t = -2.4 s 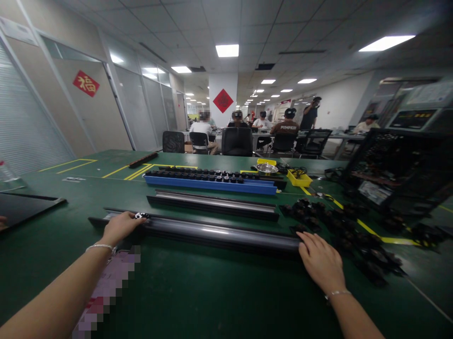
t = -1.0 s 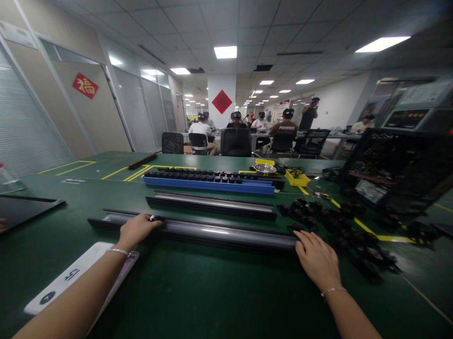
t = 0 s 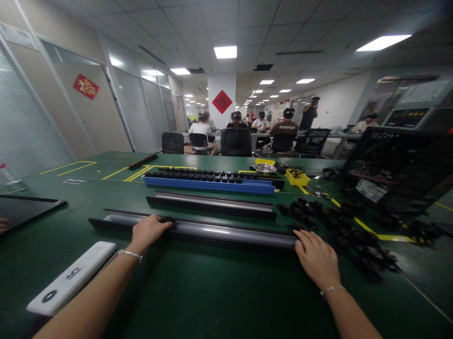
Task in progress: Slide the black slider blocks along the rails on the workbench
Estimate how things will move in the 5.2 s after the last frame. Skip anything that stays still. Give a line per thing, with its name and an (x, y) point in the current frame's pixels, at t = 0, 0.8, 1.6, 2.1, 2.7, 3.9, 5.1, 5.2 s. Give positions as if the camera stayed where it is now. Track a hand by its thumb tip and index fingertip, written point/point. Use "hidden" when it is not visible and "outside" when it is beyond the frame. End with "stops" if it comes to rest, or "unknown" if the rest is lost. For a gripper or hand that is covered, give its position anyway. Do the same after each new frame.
black slider block: (164, 219) (174, 221) (183, 222) (191, 223) (198, 225) (211, 227) (224, 229) (225, 229)
left hand: (171, 221)/(162, 227) (180, 223)/(170, 227) (188, 224)/(179, 227) (196, 225)/(187, 228) (202, 227)/(193, 227) (217, 229)/(206, 229) (230, 232)/(220, 231) (231, 233)/(221, 231)

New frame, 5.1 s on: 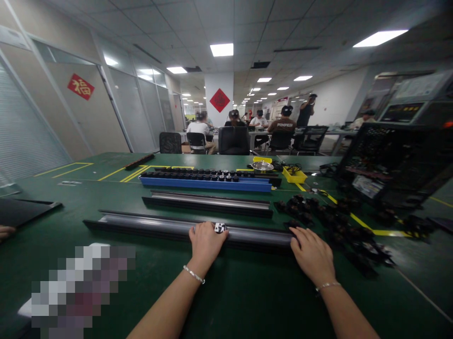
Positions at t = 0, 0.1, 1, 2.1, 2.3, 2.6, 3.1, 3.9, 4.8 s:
black slider block: (220, 228) (221, 228) (228, 228) (241, 232) (243, 232) (246, 232) (253, 234) (262, 234) (279, 236)
left hand: (226, 231)/(216, 230) (227, 231)/(217, 230) (234, 232)/(224, 231) (243, 238)/(236, 232) (243, 238)/(238, 232) (245, 239)/(240, 232) (245, 243)/(248, 236) stops
right hand: (295, 239)/(291, 229) (295, 238)/(290, 229) (294, 238)/(291, 229) (290, 238)/(288, 229) (283, 240)/(280, 230) (270, 241)/(268, 230) (247, 233)/(255, 227) (258, 235)/(263, 236) (275, 237)/(280, 238)

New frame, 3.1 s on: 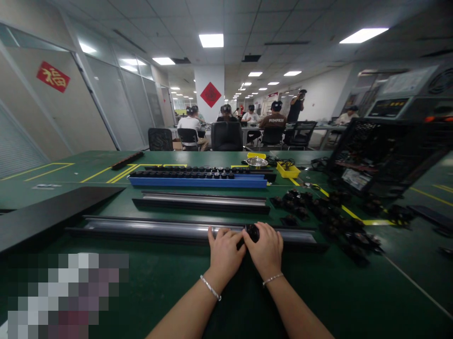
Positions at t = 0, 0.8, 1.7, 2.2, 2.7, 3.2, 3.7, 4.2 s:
black slider block: (252, 232) (261, 232) (278, 232) (289, 232) (300, 234) (308, 235) (320, 237) (328, 235)
right hand: (246, 231)/(254, 225) (257, 233)/(262, 234) (274, 233)/(279, 235) (284, 234)/(290, 233) (295, 234)/(302, 234) (302, 234)/(310, 234) (311, 232)/(319, 234) (318, 230)/(328, 233)

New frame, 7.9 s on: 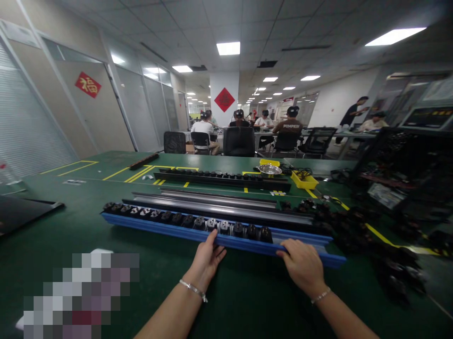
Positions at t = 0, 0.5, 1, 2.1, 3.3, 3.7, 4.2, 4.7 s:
black slider block: (266, 234) (262, 233) (264, 234) (267, 232) (272, 234) (273, 235) (276, 236) (278, 236)
left hand: (216, 230)/(218, 234) (215, 230)/(219, 241) (226, 239)/(223, 251) (241, 263)/(258, 247) stops
right hand: (280, 249)/(282, 252) (277, 248)/(278, 252) (275, 249)/(276, 250) (264, 235)/(267, 227) (268, 236)/(271, 230) (269, 236)/(272, 230) (272, 236)/(275, 230) (273, 236)/(276, 230)

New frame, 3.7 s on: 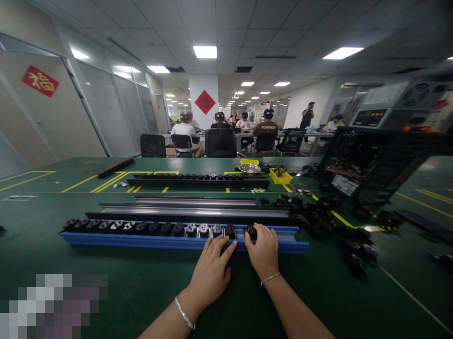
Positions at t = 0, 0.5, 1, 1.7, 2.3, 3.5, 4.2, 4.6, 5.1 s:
black slider block: (252, 232) (255, 232) (256, 232) (259, 232) (262, 233) (268, 233) (275, 234) (280, 234) (289, 234)
right hand: (249, 233)/(252, 227) (252, 233)/(255, 227) (253, 233)/(256, 227) (257, 233)/(259, 226) (259, 233)/(263, 227) (264, 234)/(269, 230) (271, 234)/(276, 229) (276, 234)/(281, 229) (285, 234)/(289, 230)

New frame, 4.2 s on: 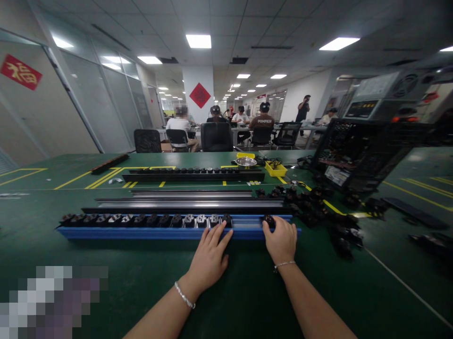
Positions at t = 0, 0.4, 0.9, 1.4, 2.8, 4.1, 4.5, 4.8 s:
black slider block: (270, 222) (274, 222) (283, 221) (287, 223) (315, 223) hidden hidden hidden
right hand: (266, 222)/(271, 218) (271, 222)/(275, 218) (279, 222)/(283, 218) (282, 221)/(287, 218) (308, 222)/(313, 225) (226, 223)/(231, 217) stops

